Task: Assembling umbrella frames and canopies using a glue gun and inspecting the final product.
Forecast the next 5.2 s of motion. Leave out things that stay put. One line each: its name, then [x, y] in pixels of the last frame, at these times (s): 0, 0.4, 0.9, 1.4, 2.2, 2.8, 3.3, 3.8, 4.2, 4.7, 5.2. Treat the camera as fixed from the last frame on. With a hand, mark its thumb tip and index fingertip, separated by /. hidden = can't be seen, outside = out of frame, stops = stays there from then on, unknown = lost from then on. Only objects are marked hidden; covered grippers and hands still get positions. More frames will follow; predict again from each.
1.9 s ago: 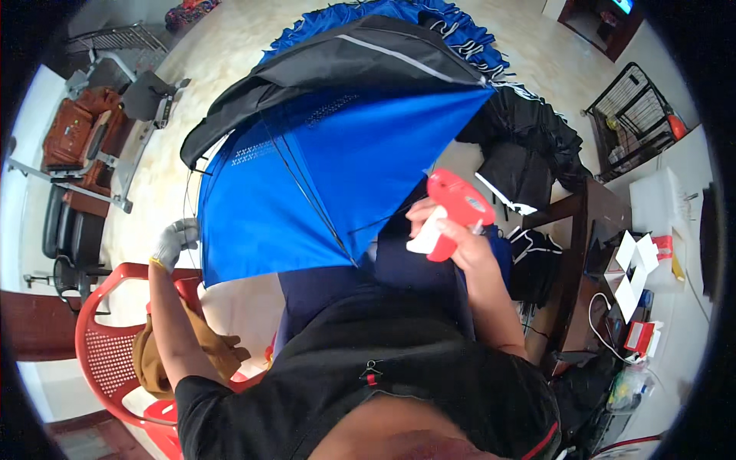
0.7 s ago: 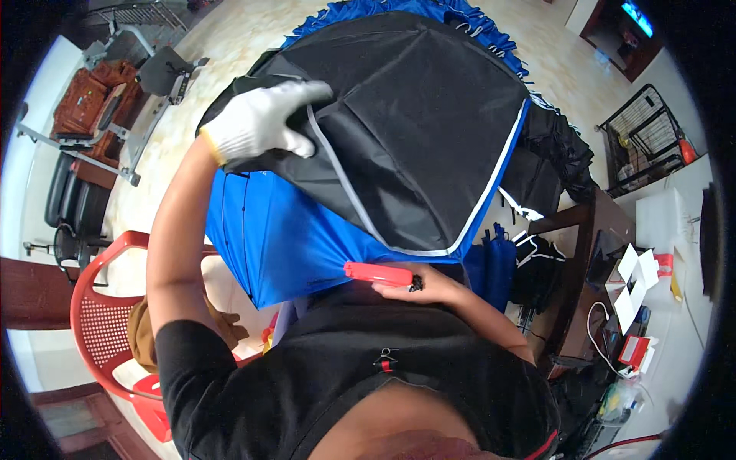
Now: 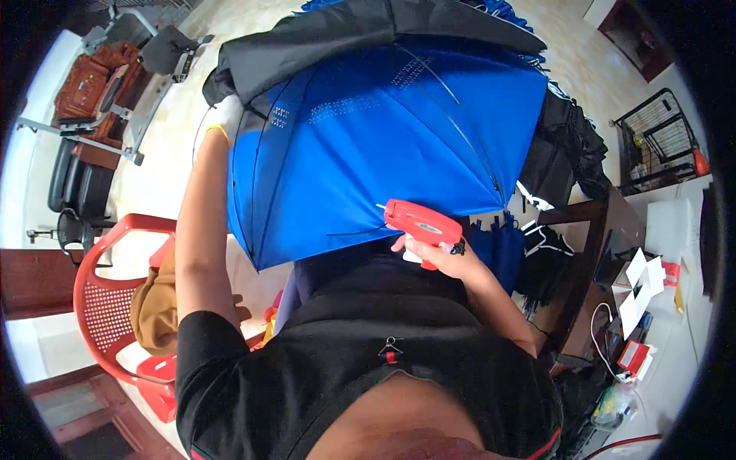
blue and black double-canopy umbrella: [374, 115] [389, 123] [400, 124] [400, 137] [401, 138] [401, 136] [407, 129] [379, 146] [385, 145] [379, 146] [376, 144]
red and white tagging gun: [422, 228] [446, 221] [381, 107] [353, 121] [359, 119] [359, 119] [366, 108] [370, 95] [368, 177] stops
left hand: [255, 91]/[260, 91] [312, 83]/[315, 91] [336, 112]/[335, 119] [327, 120]/[326, 126] [329, 120]/[327, 126] [332, 118]/[329, 128] [319, 95]/[320, 105] [315, 162]/[298, 167] [328, 176]/[314, 183] stops
right hand: [412, 242]/[404, 220] [440, 224]/[417, 215] [371, 92]/[362, 91] [341, 126]/[341, 119] [345, 123]/[342, 116] [345, 123]/[342, 117] [354, 107]/[345, 105] [357, 98]/[351, 95] [356, 188]/[353, 178] [353, 196]/[350, 185] [354, 186]/[351, 179]

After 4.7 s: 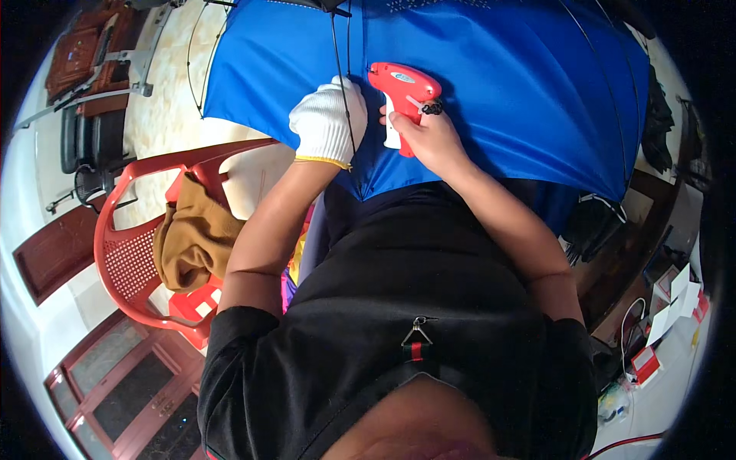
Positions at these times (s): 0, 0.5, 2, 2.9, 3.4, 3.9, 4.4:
blue and black double-canopy umbrella: [425, 52] [421, 49] [423, 43] [455, 27] outside [457, 15] [443, 34]
red and white tagging gun: [404, 95] [408, 94] [419, 91] [430, 179] [468, 157] [456, 156] outside
left hand: [354, 88]/[338, 102] [350, 90]/[338, 103] [362, 91]/[353, 94] outside unknown
right hand: [391, 116]/[386, 100] [392, 105]/[387, 94] [412, 104]/[399, 112] [422, 201]/[414, 179] [446, 181]/[436, 148] [441, 178]/[427, 147] outside

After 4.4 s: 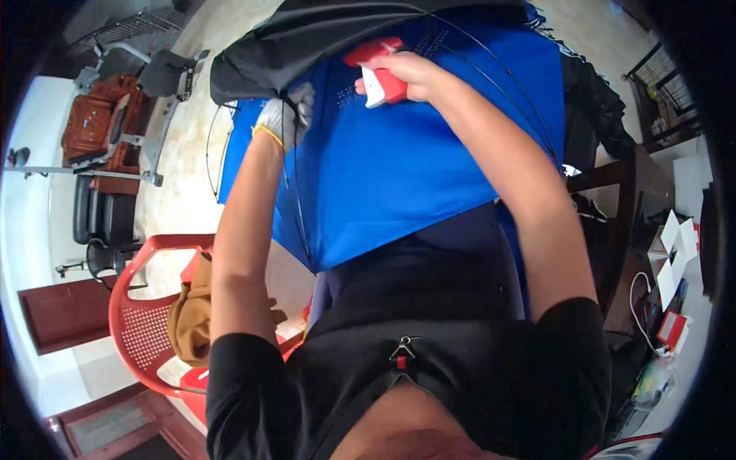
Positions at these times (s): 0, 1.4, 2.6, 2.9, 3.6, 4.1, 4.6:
blue and black double-canopy umbrella: [391, 115] [401, 112] [399, 110] [398, 110] [393, 101] [390, 97] [385, 118]
red and white tagging gun: [377, 66] [359, 106] [361, 107] [359, 108] [351, 96] [351, 84] [374, 157]
left hand: [310, 85]/[309, 93] [327, 112]/[325, 122] [329, 113]/[326, 120] [328, 113]/[326, 123] [313, 99]/[314, 104] [302, 153]/[294, 151] [336, 175]/[324, 181]
right hand: [365, 66]/[357, 70] [347, 115]/[344, 108] [347, 116]/[343, 108] [347, 116]/[343, 110] [339, 101]/[336, 100] [342, 96]/[338, 93] [365, 167]/[358, 168]

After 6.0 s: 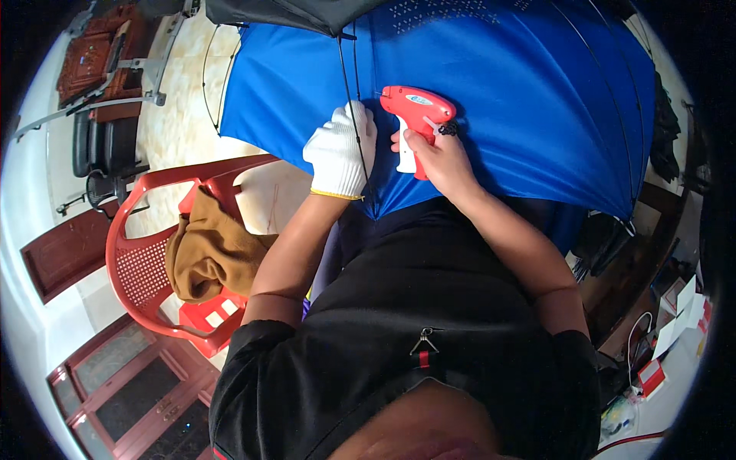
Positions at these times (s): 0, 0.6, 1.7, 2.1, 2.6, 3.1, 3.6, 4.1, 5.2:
blue and black double-canopy umbrella: hidden [436, 66] [439, 65] [439, 64] [432, 49] outside stops
red and white tagging gun: [417, 117] [420, 117] [421, 115] [417, 116] [421, 107] [504, 170] [511, 234] [516, 226] [523, 238]
right hand: [405, 133]/[398, 125] [406, 133]/[400, 129] [408, 128]/[403, 122] [403, 133]/[398, 127] [409, 121]/[401, 113] [504, 202]/[455, 157] [638, 290]/[638, 277] [674, 290]/[676, 280] unknown

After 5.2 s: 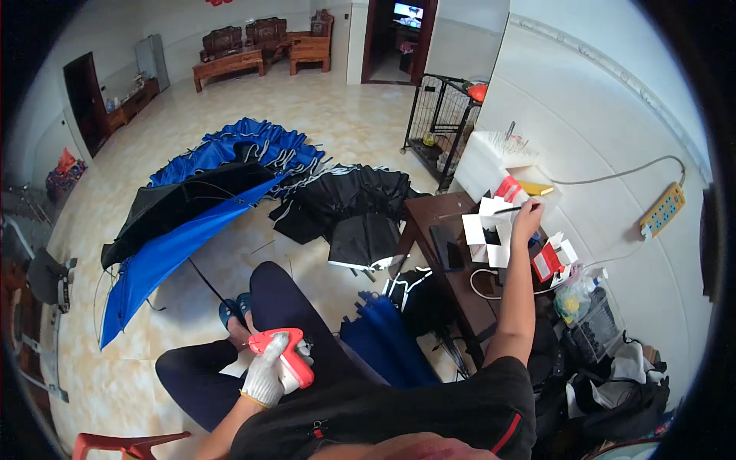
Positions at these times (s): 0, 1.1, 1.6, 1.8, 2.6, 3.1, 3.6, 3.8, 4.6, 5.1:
blue and black double-canopy umbrella: [178, 230] [178, 230] [178, 230] [178, 230] [178, 230] [178, 230] [178, 230] [178, 230] [208, 265] [224, 305]
red and white tagging gun: [283, 354] [277, 371] [225, 327] [220, 328] [218, 334] [220, 336] [226, 331] [217, 310] [292, 223] [279, 351]
black strip of tag fasteners: [514, 209] [324, 280] [265, 314] [267, 320] [254, 334] [267, 327] [262, 324] [220, 269] [245, 292] [256, 301]
left hand: [281, 338]/[295, 340] [292, 377]/[282, 353] [235, 331]/[215, 298] [234, 329]/[214, 302] [227, 334]/[207, 306] [223, 333]/[207, 307] [233, 330]/[216, 307] [236, 316]/[221, 293] [190, 351]/[193, 335] [124, 320]/[103, 292]
right hand: [524, 199]/[523, 200] [295, 313]/[294, 312] [234, 321]/[236, 318] [236, 334]/[235, 324] [229, 349]/[225, 340] [227, 353]/[222, 342] [234, 339]/[231, 330] [249, 321]/[247, 299] [289, 222]/[281, 218] [273, 368]/[262, 359]

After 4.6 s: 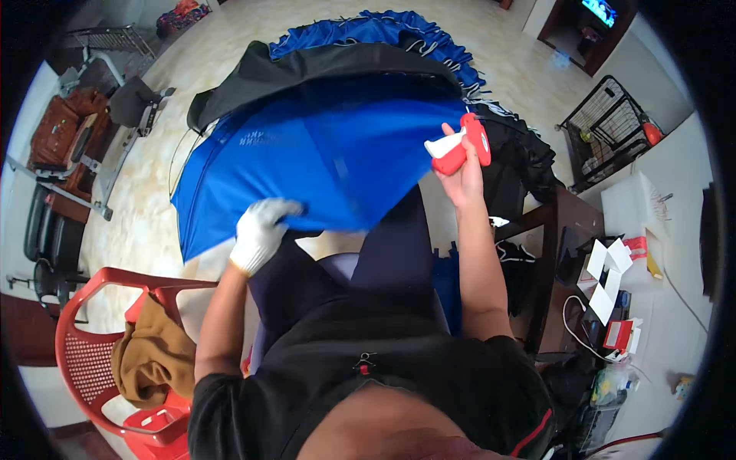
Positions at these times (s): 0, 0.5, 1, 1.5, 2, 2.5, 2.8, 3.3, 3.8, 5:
blue and black double-canopy umbrella: [328, 132] [320, 190] [327, 165] [332, 171] [339, 169] [333, 183] [331, 178] [340, 182] [340, 184] [327, 185]
red and white tagging gun: [463, 145] [387, 268] [414, 260] [410, 250] [425, 245] [322, 156] [308, 161] [302, 173] [302, 171] [305, 147]
black strip of tag fasteners: [393, 194] [392, 206] [417, 186] [408, 170] [414, 171] hidden hidden hidden hidden hidden
left hand: [282, 222]/[295, 207] [219, 167]/[203, 127] [195, 80]/[186, 77] [227, 149]/[231, 161] [260, 127]/[263, 135] [269, 159]/[265, 166] [273, 176]/[271, 181] [275, 176]/[271, 184] [275, 175]/[271, 184] [248, 176]/[247, 186]
right hand: [464, 143]/[452, 132] [371, 284]/[362, 266] [401, 274]/[390, 260] [400, 258]/[389, 244] [420, 248]/[403, 241] [312, 157]/[306, 156] [297, 164]/[291, 159] [291, 176]/[287, 169] [290, 176]/[286, 170] [296, 144]/[288, 145]

